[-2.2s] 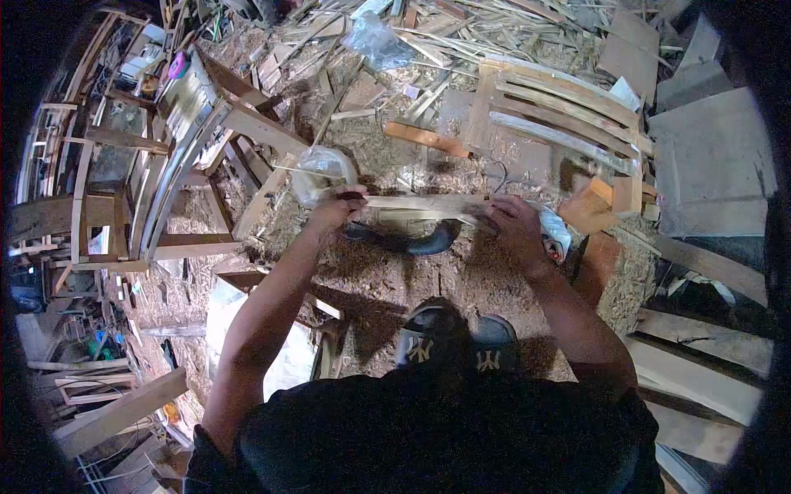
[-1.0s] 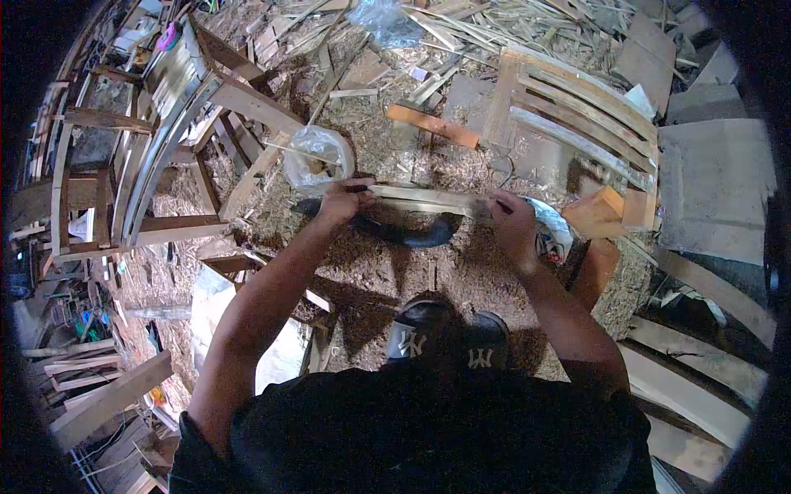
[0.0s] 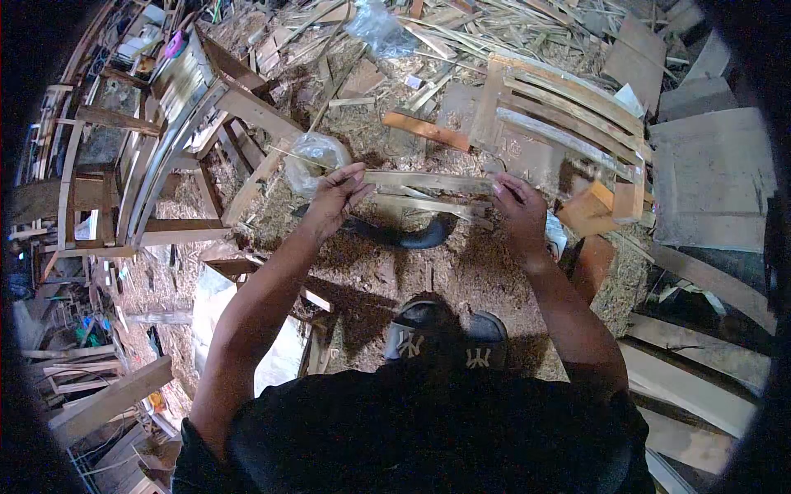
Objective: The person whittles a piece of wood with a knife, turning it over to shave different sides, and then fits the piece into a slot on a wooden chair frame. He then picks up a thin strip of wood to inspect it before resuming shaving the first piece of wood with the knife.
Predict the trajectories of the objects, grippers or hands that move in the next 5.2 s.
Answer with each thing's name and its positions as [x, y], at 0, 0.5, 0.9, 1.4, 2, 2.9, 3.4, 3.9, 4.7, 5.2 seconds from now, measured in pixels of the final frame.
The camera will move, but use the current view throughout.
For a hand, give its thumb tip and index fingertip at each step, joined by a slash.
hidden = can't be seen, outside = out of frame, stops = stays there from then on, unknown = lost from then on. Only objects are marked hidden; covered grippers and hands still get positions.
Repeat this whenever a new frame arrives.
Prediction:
thin flat wooden strip: [428, 182] [431, 181] [432, 181] [430, 181] [431, 182] [435, 185] [401, 189] [265, 199] [219, 341] [226, 331]
machete with black handle: [377, 233] [377, 233] [377, 233] [377, 233] [377, 233] [377, 233] [377, 233] [348, 224] [343, 226] [348, 235]
left hand: [357, 171]/[362, 165] [357, 172]/[363, 166] [359, 170]/[366, 168] [358, 170]/[364, 168] [360, 172]/[365, 173] [373, 176]/[373, 177] [330, 184]/[332, 180] [215, 246]/[222, 243] [203, 389]/[208, 380] [219, 374]/[226, 370]
right hand: [497, 182]/[495, 175] [503, 180]/[500, 176] [507, 181]/[504, 176] [503, 185]/[500, 177] [505, 183]/[500, 177] [505, 189]/[503, 180] [482, 180]/[491, 170] [387, 246]/[383, 221] [385, 239]/[384, 214] [395, 257]/[391, 227]

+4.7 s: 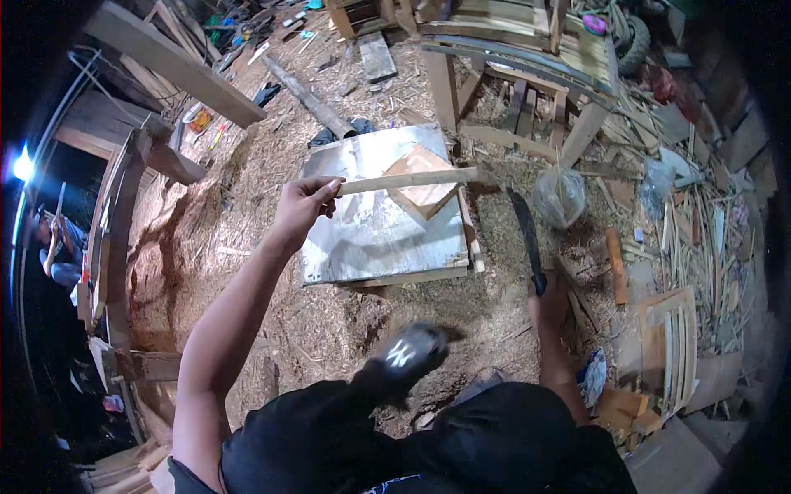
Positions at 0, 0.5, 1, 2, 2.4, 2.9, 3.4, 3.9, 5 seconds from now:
thin flat wooden strip: [405, 180] [408, 181] [405, 177] [426, 180] [428, 181] [437, 191] [440, 195] stops
machete with black handle: [530, 242] [531, 252] [509, 179] [443, 158] [445, 147] [471, 170] [458, 163] [452, 161] [444, 182]
left hand: [335, 180]/[343, 180] [351, 189]/[354, 194] [374, 192]/[378, 181] [401, 201]/[419, 179] [398, 206]/[420, 180] [399, 216]/[420, 192] [410, 213]/[428, 196] [400, 218]/[429, 195] [401, 220]/[429, 195]
right hand: [535, 281]/[554, 270] [535, 298]/[552, 281] [530, 233]/[560, 179] [466, 212]/[460, 177] [463, 204]/[457, 170] [483, 212]/[485, 188] [473, 223]/[469, 187] [469, 227]/[463, 190] [463, 232]/[455, 198]

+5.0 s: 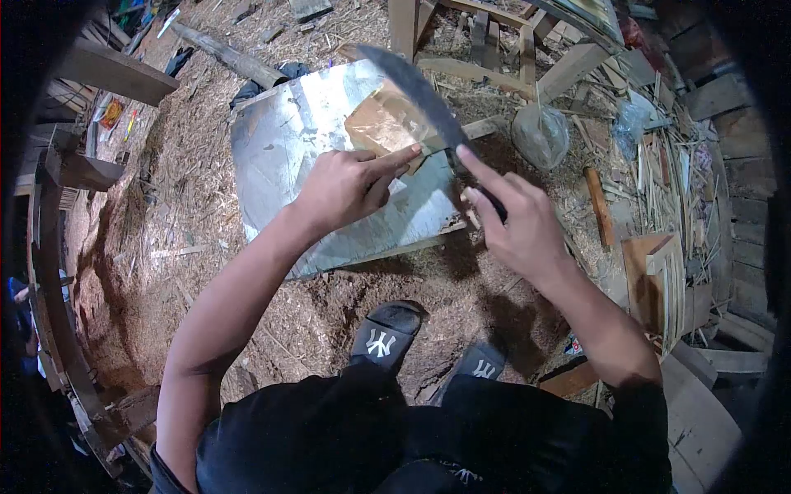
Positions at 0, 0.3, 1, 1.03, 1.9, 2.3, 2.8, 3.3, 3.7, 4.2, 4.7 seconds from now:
machete with black handle: [449, 127] [446, 139] [493, 141] [493, 140] [477, 92] [475, 94] [441, 130] [451, 133] [529, 135] [526, 140] [502, 154]
left hand: [377, 181]/[416, 144] [378, 184]/[419, 146] [387, 176]/[415, 147] [388, 176]/[415, 147] [377, 180]/[414, 145] [389, 176]/[417, 147] [383, 184]/[417, 147] [384, 182]/[420, 147] [384, 150]/[380, 153] [389, 141]/[384, 150] [392, 161]/[395, 143]
right hand: [476, 193]/[463, 148] [471, 193]/[461, 152] [540, 169]/[502, 143] [540, 169]/[501, 147] [488, 155]/[480, 108] [486, 155]/[481, 105] [469, 179]/[457, 139] [475, 182]/[464, 145] [547, 156]/[507, 175] [550, 164]/[517, 187] [489, 201]/[495, 205]

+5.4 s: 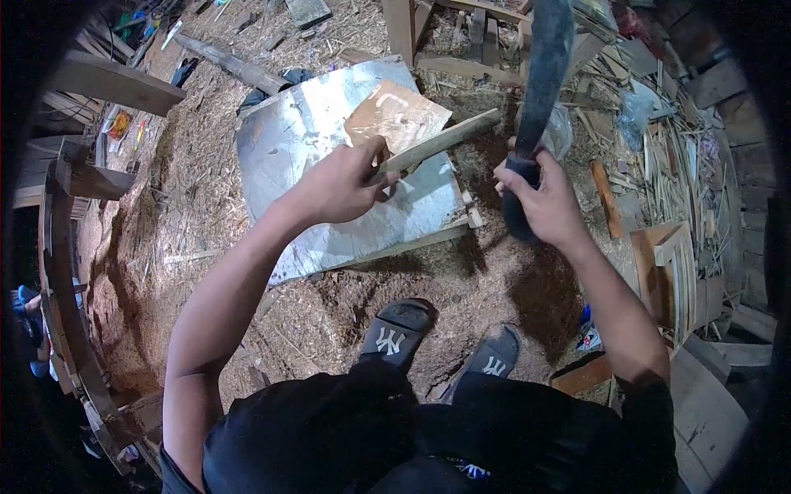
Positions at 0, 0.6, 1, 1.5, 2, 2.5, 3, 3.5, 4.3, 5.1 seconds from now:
thin flat wooden strip: [434, 144] [436, 144] [434, 146] [428, 147] [413, 129] [423, 132] [436, 138] [425, 144] [432, 141] [444, 138]
machete with black handle: [536, 111] [509, 133] [504, 140] [481, 154] [499, 185] [510, 169] [507, 178] [499, 190] [498, 183] [561, 202]
left hand: [392, 171]/[380, 165] [398, 172]/[381, 163] [395, 171]/[379, 164] [390, 163]/[375, 160] [385, 143]/[397, 127] [389, 146]/[400, 129] [397, 151]/[410, 137] [399, 147]/[411, 132] [394, 146]/[408, 135] [395, 160]/[401, 149]
right hand: [500, 167]/[509, 163] [499, 187]/[503, 186] [502, 182]/[510, 177] [504, 200]/[516, 177] [530, 238]/[522, 192] [537, 229]/[529, 182] [530, 237]/[521, 194] [529, 239]/[517, 198] [526, 237]/[519, 192] [567, 213]/[574, 216]

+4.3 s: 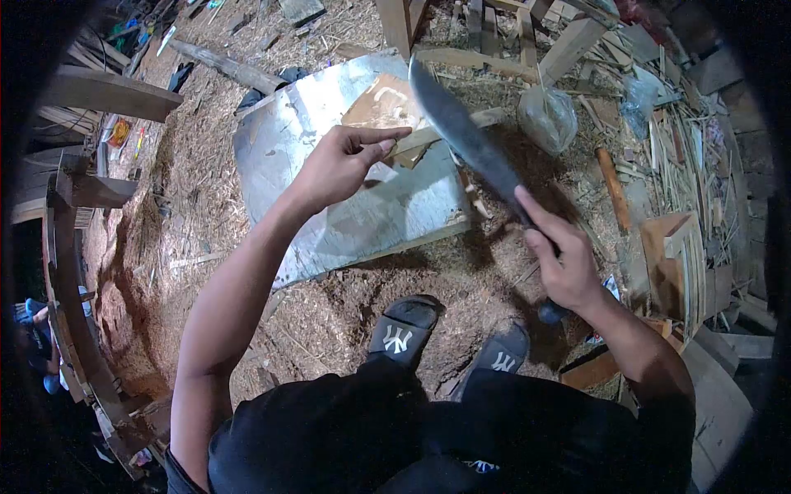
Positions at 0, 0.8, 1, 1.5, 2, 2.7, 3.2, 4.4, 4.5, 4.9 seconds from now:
thin flat wooden strip: [431, 135] [443, 131] [454, 126] [499, 133] [500, 137] [480, 129] [497, 123] [497, 127] [499, 127] [494, 147]
machete with black handle: [502, 177] [568, 193] [561, 192] [576, 196] stops
left hand: [392, 142]/[406, 129] [392, 157]/[399, 145] [400, 152]/[407, 141] [445, 156]/[451, 153] [451, 158]/[451, 159] [434, 150]/[436, 174] [442, 150]/[440, 149] [440, 155]/[438, 160] [441, 153]/[437, 156] [441, 163]/[435, 172]
right hand: [532, 232]/[523, 186] [574, 204]/[582, 207] [568, 205]/[581, 198] [493, 146]/[486, 166] [506, 145]/[510, 154] [493, 136]/[481, 150] [504, 124]/[499, 153] [495, 133]/[499, 165] [494, 134]/[499, 167] [507, 160]/[514, 164]

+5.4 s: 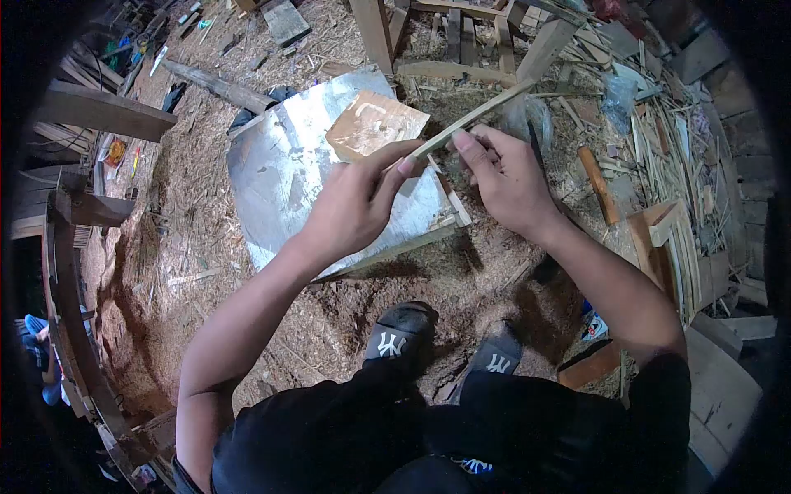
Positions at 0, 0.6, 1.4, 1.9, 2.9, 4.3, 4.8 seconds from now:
thin flat wooden strip: [462, 122] [463, 133] [441, 127] [415, 132] [419, 153] [413, 146] [399, 144]
machete with black handle: [546, 189] [546, 189] [546, 189] [544, 193] [546, 165] [481, 176] [487, 166]
left hand: [411, 158]/[416, 141] [391, 172]/[392, 151] [380, 158]/[375, 162] [372, 160]/[366, 149] [380, 178]/[379, 156] [385, 172]/[382, 151] [376, 158]/[378, 152]
right hand: [458, 134]/[462, 149] [456, 148]/[437, 161] [468, 144]/[451, 152] [547, 215]/[556, 200] [529, 207]/[534, 214] [493, 202]/[504, 215] [498, 191]/[510, 206]

